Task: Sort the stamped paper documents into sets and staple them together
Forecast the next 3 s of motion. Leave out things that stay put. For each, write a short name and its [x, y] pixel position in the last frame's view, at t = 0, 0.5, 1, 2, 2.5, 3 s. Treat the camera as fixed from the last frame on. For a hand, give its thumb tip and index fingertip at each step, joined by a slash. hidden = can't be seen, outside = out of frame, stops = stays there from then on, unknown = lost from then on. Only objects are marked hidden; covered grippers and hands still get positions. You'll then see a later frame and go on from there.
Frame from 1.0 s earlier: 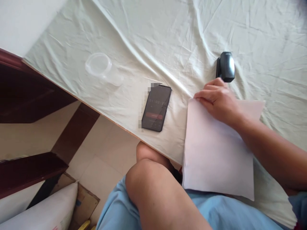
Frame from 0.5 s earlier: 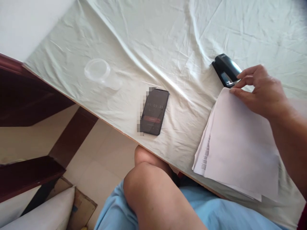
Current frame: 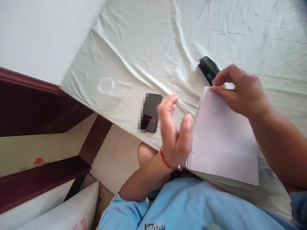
stack of white paper sheets: [224, 137] [232, 134] [227, 140] [226, 146] [227, 144] [228, 142]
black stapler: [210, 70] [210, 70] [210, 70] [198, 86] [199, 85] hidden
left hand: [190, 116]/[180, 97] [203, 119]/[201, 121] [204, 122]/[200, 126] [202, 120]/[197, 122] unknown
right hand: [214, 89]/[216, 84] [261, 89]/[268, 74] [259, 96]/[256, 89] [193, 76]/[189, 72] [194, 77]/[189, 75] [197, 79]/[191, 76]

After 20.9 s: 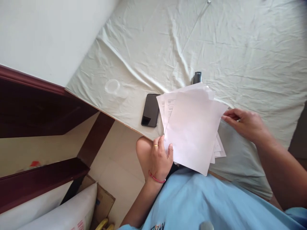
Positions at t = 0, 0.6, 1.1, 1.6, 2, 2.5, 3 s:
stack of white paper sheets: [192, 127] [198, 125] [199, 128] stops
left hand: [170, 143]/[165, 135] [176, 135]/[168, 124] [158, 111]/[143, 101] [158, 115]/[144, 104] [153, 124]/[153, 118] [137, 129]/[140, 120] [144, 121]/[144, 115]
right hand: [224, 117]/[224, 114] [221, 106]/[224, 98] [216, 115]/[226, 117] [217, 115]/[227, 118] [217, 115]/[227, 118] stops

